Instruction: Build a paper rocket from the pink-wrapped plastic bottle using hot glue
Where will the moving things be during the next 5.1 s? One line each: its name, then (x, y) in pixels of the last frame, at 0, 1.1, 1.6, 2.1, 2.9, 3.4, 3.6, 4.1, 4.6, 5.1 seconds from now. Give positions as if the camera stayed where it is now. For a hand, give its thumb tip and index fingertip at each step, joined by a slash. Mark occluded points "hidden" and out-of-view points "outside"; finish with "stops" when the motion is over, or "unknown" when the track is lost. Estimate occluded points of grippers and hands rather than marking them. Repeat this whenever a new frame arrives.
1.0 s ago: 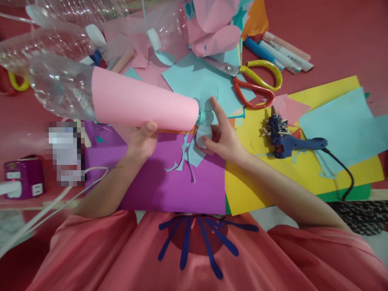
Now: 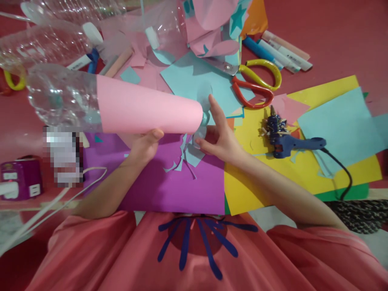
pink-wrapped plastic bottle: (121, 103) (124, 98) (138, 101) (139, 100) (147, 103) (147, 99) (155, 97) (209, 121) (206, 159) (199, 182)
light blue paper propeller cutout: (205, 118) (200, 101) (210, 120) (208, 115) (216, 123) (218, 122) (210, 108) (185, 68) (206, 98) (199, 123)
left hand: (165, 132)/(144, 91) (130, 106)/(141, 100) (141, 110)/(151, 92) (142, 109)/(154, 94) (144, 111)/(162, 103) (116, 96)/(142, 90) (67, 83)/(129, 80) (190, 157)/(193, 125) (163, 129)/(165, 127) (189, 147)/(193, 122)
right hand: (193, 141)/(207, 93) (203, 142)/(195, 111) (201, 130)/(203, 113) (207, 128)/(207, 121) (202, 132)/(204, 117) (203, 130)/(208, 115) (212, 125)/(220, 108) (234, 100)/(221, 93) (199, 145)/(194, 132) (190, 162)/(185, 141)

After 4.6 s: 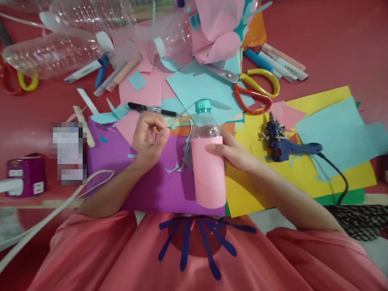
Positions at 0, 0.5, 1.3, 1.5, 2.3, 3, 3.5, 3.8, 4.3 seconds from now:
pink-wrapped plastic bottle: (208, 160) (201, 182) (202, 183) (202, 184) stops
light blue paper propeller cutout: (209, 103) (202, 125) (202, 129) stops
left hand: (168, 131)/(170, 129) (193, 148)/(196, 124) (182, 150)/(195, 131) (165, 134)/(185, 128) (194, 145)/(199, 131) (195, 144)/(192, 134) (196, 145)/(191, 135) (196, 145)/(189, 136) (197, 145)/(194, 135)
right hand: (202, 147)/(197, 134) (193, 163)/(188, 142) (190, 168)/(188, 148) (189, 166)/(188, 147) (186, 168)/(187, 148) (185, 167)/(186, 146) (187, 166)/(189, 150) stops

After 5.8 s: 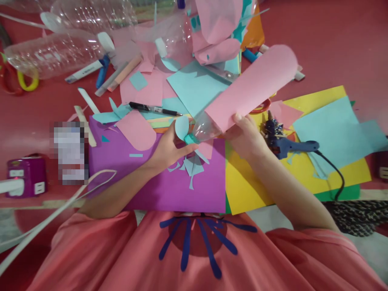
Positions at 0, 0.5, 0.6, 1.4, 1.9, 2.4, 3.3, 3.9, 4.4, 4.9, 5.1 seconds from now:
pink-wrapped plastic bottle: (242, 95) (212, 121) (209, 123) (209, 125) (207, 124) (208, 126) (207, 146) stops
light blue paper propeller cutout: (185, 136) (205, 172) (206, 173) (212, 174) (210, 175) (208, 175) (209, 194) stops
blue hot glue gun: (282, 145) (282, 145) (282, 145) (282, 145) (281, 143) (264, 122) (284, 117) (301, 91) (253, 109) (263, 100) (262, 101)
small creased pink paper scrap: (289, 115) (289, 115) (289, 115) (289, 115) (293, 121) (228, 120) (220, 115) (249, 114) (203, 116) (164, 100) (147, 93)
flat pink paper offcut: (276, 108) (276, 108) (276, 108) (276, 108) (276, 108) (264, 113) (243, 120) (223, 98) stops
left hand: (199, 149)/(192, 122) (126, 96)/(116, 85) (123, 101)/(112, 87) (200, 156)/(216, 141) (199, 153)/(216, 140) (199, 157)/(214, 140) (211, 182)/(219, 148) (205, 173)/(218, 148) (175, 133)/(196, 128) unknown
right hand: (233, 111)/(218, 107) (211, 135)/(215, 113) (210, 134)/(215, 111) (310, 135)/(296, 125) (287, 152)/(281, 138) (235, 135)/(239, 133) (255, 139)/(253, 134) (272, 125)/(267, 123) (242, 133)/(234, 131) (249, 128)/(243, 125) (248, 129)/(244, 127)

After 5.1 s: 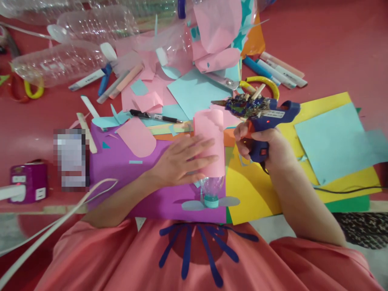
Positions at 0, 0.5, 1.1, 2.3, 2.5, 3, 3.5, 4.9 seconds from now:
blue hot glue gun: (263, 116) (263, 122) (263, 122) (279, 118) (280, 118) (256, 127) (281, 119) (305, 141)
right hand: (249, 138)/(245, 135) (247, 142)/(248, 142) (248, 142)/(252, 143) (262, 139)/(265, 138) (260, 141)/(256, 140) (243, 146)/(249, 150) (260, 142)/(266, 141) (284, 150)/(290, 146)

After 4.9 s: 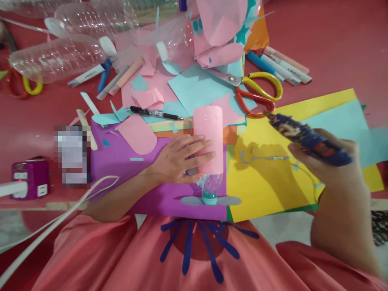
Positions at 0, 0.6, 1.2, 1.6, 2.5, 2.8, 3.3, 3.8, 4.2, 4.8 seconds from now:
blue hot glue gun: (308, 139) (292, 156) stops
folded light blue paper tail fin: (112, 116) (112, 116) (112, 116) (134, 114) (197, 107) (205, 114) (218, 105) (220, 108) (219, 110) (216, 112)
left hand: (201, 175)/(214, 156) (204, 178)/(212, 155) (199, 173)/(203, 152) (145, 117)/(129, 96) (200, 141)/(212, 92) (218, 142)/(228, 110) (196, 112)/(203, 93) (196, 106)/(200, 108) (192, 105)/(201, 109) (191, 106)/(196, 113)
right hand: (286, 148)/(292, 144) (305, 155)/(295, 141) (203, 166)/(194, 144) (206, 165)/(197, 146) (210, 152)/(204, 131) (214, 151)/(224, 115) (236, 139)/(241, 101) (240, 133)/(237, 106) (237, 132)/(232, 112) (231, 132)/(225, 116)

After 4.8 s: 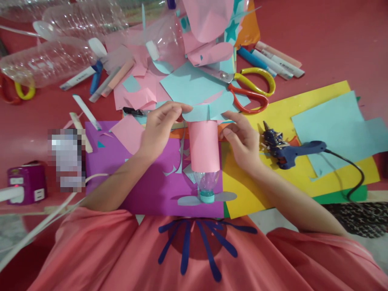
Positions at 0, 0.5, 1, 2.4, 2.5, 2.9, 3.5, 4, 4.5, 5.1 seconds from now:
folded light blue paper tail fin: (208, 111) (201, 113) (199, 114) (196, 111) (196, 111) (199, 113) (200, 113) (200, 113) (204, 111) (196, 110)
left hand: (182, 105)/(188, 112) (188, 116)/(183, 115) (187, 118)/(183, 120) (194, 137)/(196, 117) (194, 137)/(196, 116) (194, 138)/(200, 115) (194, 137)/(202, 113) (192, 137)/(203, 115) (192, 134)/(205, 119) (193, 135)/(198, 123)
right hand: (223, 130)/(218, 114) (207, 143)/(208, 117) (206, 146)/(209, 114) (202, 146)/(201, 113) (202, 147)/(200, 113) (202, 147)/(203, 113) (205, 148)/(209, 109) (202, 146)/(210, 109) (201, 147)/(205, 113) (202, 147)/(197, 112)

